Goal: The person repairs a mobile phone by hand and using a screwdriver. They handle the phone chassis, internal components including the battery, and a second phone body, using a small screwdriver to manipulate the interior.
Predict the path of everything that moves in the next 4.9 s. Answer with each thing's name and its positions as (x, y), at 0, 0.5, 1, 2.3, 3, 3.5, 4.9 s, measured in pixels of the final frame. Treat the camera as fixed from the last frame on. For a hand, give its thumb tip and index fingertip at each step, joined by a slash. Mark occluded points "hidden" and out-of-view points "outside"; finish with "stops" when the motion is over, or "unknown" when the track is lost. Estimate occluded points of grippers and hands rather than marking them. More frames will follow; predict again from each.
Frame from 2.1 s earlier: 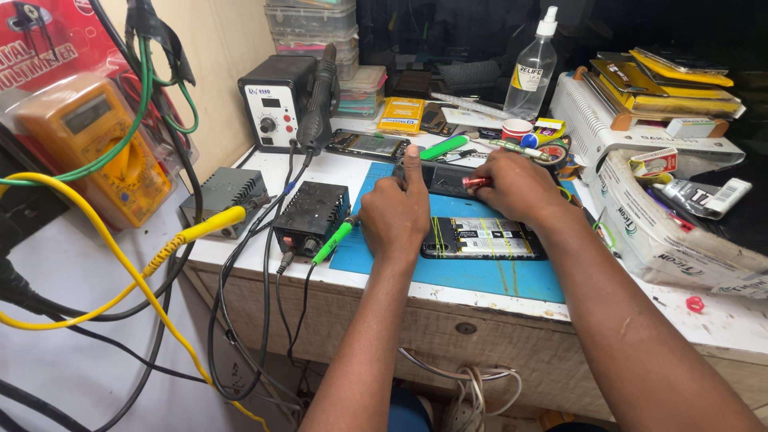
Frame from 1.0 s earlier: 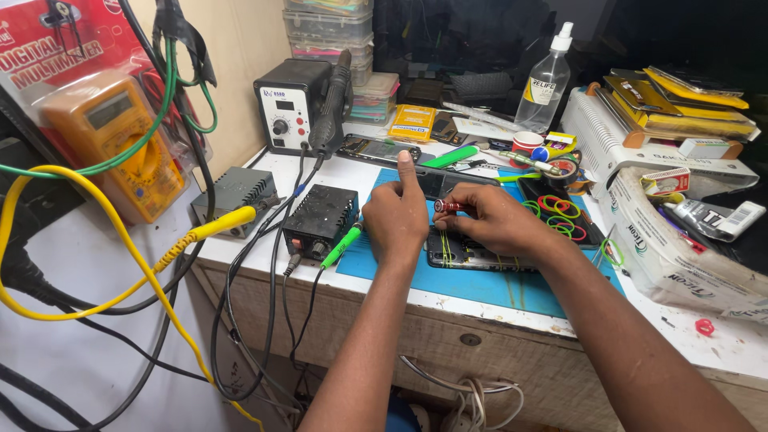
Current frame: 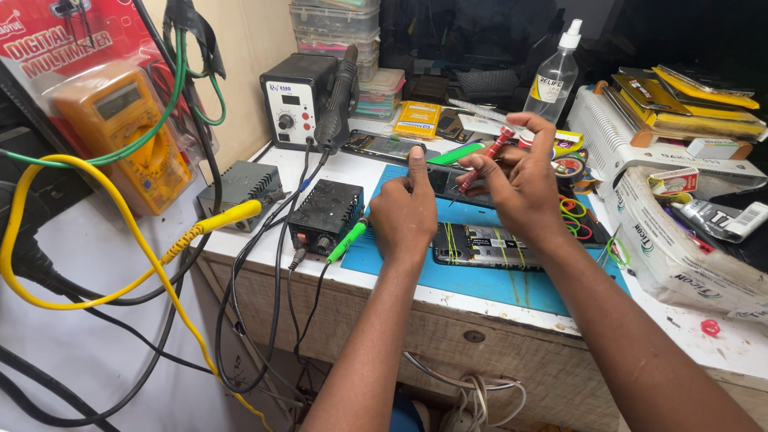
small red screwdriver: (485, 160) (460, 177) (457, 180) (449, 184) (447, 182) (448, 182) (503, 168)
right hand: (477, 159)/(505, 130) (450, 184)/(476, 150) (447, 187)/(471, 152) (449, 186)/(457, 150) (447, 185)/(458, 147) (444, 189)/(460, 148) (502, 175)/(507, 165)

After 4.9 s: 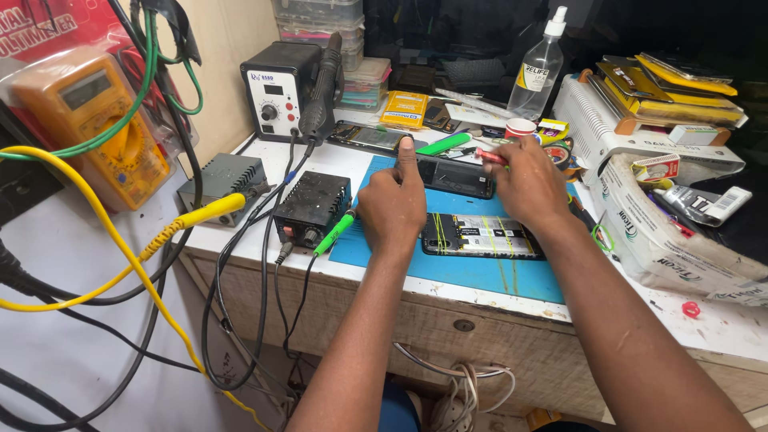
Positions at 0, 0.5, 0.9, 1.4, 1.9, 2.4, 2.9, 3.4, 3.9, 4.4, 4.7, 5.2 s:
small red screwdriver: (491, 157) (486, 180) (488, 168) (491, 175) (489, 180) (481, 177) (495, 164) (514, 149) (489, 173) (487, 149) (465, 170) (446, 238)
right hand: (491, 165)/(495, 154) (483, 193)/(490, 180) (484, 180)/(497, 168) (488, 188)/(493, 177) (489, 192)/(491, 179) (484, 189)/(495, 179) (496, 178)/(498, 167) (508, 157)/(515, 164) (484, 186)/(493, 175) (482, 159)/(491, 158) (458, 186)/(461, 184) (459, 245)/(443, 232)

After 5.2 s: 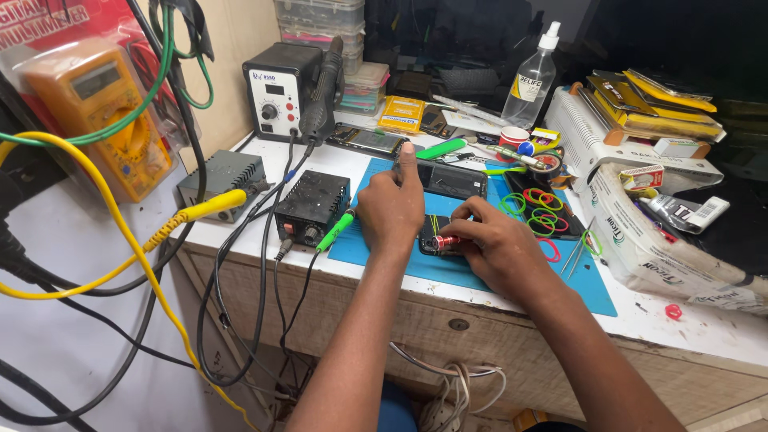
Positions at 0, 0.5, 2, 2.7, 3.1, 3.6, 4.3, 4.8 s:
small red screwdriver: (446, 240) (457, 225) (448, 242) (507, 194) (473, 208) (473, 208) (472, 209) (457, 203)
left hand: (410, 143)/(410, 187) (432, 233)/(427, 199) (431, 258)/(429, 206) stops
right hand: (459, 247)/(444, 234) (467, 239)/(456, 227) (454, 247)/(445, 238) (484, 197)/(504, 181) (464, 215)/(498, 184) (463, 215)/(498, 186) (462, 215)/(495, 186) (447, 222)/(471, 178)

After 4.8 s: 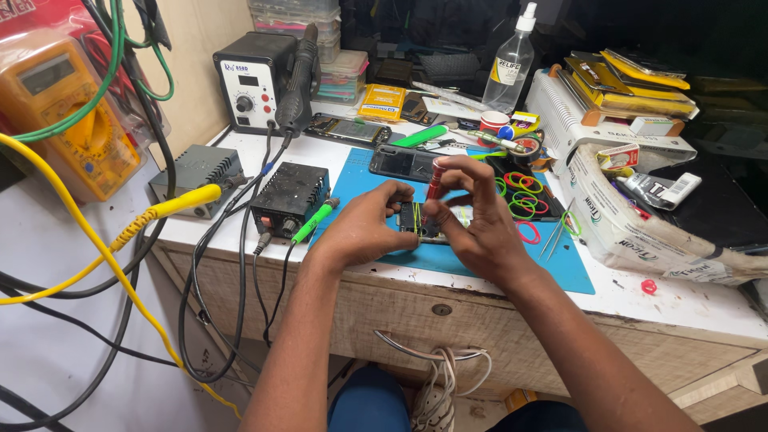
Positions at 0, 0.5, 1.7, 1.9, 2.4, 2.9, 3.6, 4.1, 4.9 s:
small red screwdriver: (433, 191) (429, 181) (430, 181) (442, 170) (468, 140) (462, 171) (483, 150) (465, 160) (461, 149)
right hand: (424, 210)/(446, 165) (432, 185)/(441, 152) (414, 205)/(439, 155) (433, 186)/(462, 136) (466, 153)/(467, 146) (454, 187)/(467, 177) (474, 165)/(479, 161) (459, 178)/(465, 170) (461, 158)/(473, 156)

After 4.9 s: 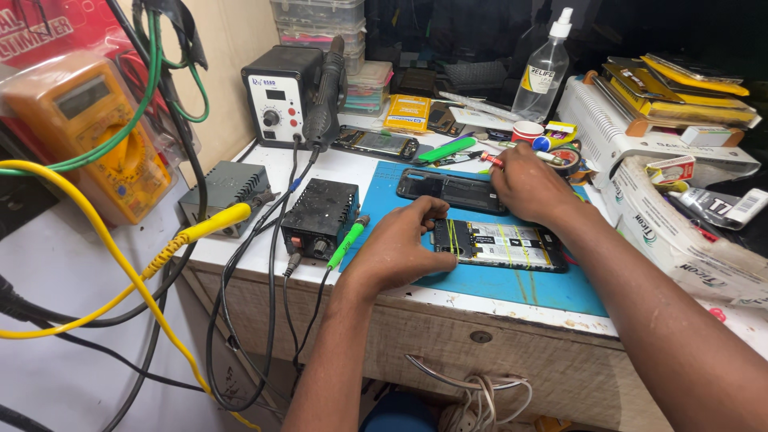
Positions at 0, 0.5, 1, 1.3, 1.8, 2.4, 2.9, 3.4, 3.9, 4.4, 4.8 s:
small red screwdriver: (493, 161) (497, 176) (477, 228) (476, 231) (487, 214) (510, 190) (508, 195) (511, 194) (519, 190) (511, 194) (510, 195)
open phone wrapped in rubber bands: (499, 245) (488, 243) (476, 243) (476, 247) (480, 245) (485, 245) stops
left hand: (450, 264)/(443, 208) (455, 269)/(446, 209) (455, 269)/(442, 206) (453, 268)/(439, 215) (452, 264)/(440, 218) (452, 265)/(443, 217) (453, 266)/(447, 221) (453, 266)/(448, 222) (454, 267)/(449, 222) (459, 259)/(448, 222) (465, 249)/(445, 225)
right hand: (494, 169)/(506, 167) (496, 195)/(496, 187) (487, 240)/(478, 227) (483, 241)/(472, 232) (496, 221)/(482, 212) (495, 191)/(532, 160) (496, 192)/(532, 163) (496, 192)/(534, 161) (502, 189)/(543, 160) (494, 194)/(531, 164) (493, 194)/(530, 164)

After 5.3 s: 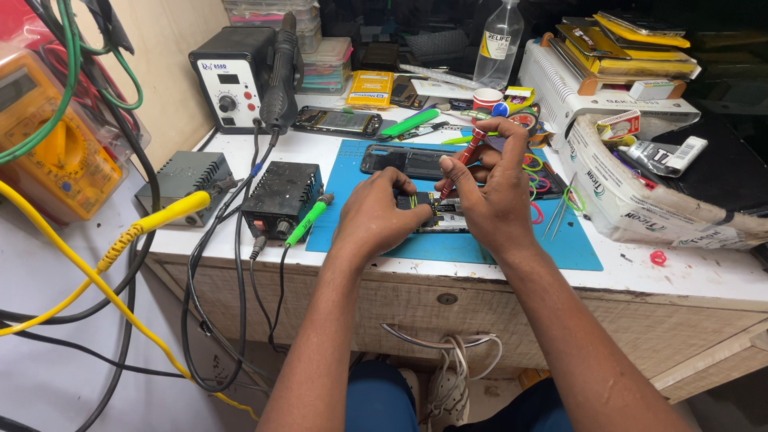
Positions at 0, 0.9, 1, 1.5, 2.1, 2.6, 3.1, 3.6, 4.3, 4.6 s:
small red screwdriver: (462, 161) (464, 161) (464, 162) (463, 162) (464, 161) (461, 162) (456, 165) (440, 163) stops
left hand: (425, 216)/(406, 196) (425, 215)/(406, 196) (425, 215)/(406, 196) (426, 213)/(407, 195) (426, 215)/(406, 196) (423, 214)/(406, 195) (423, 212)/(406, 197) (421, 204)/(406, 193) (413, 204)/(405, 193) (406, 200)/(406, 189)
right hand: (448, 161)/(479, 130) (448, 159)/(481, 130) (448, 160)/(480, 130) (448, 162)/(478, 130) (449, 159)/(480, 130) (447, 161)/(477, 131) (442, 165)/(473, 133) (426, 177)/(444, 129) stops

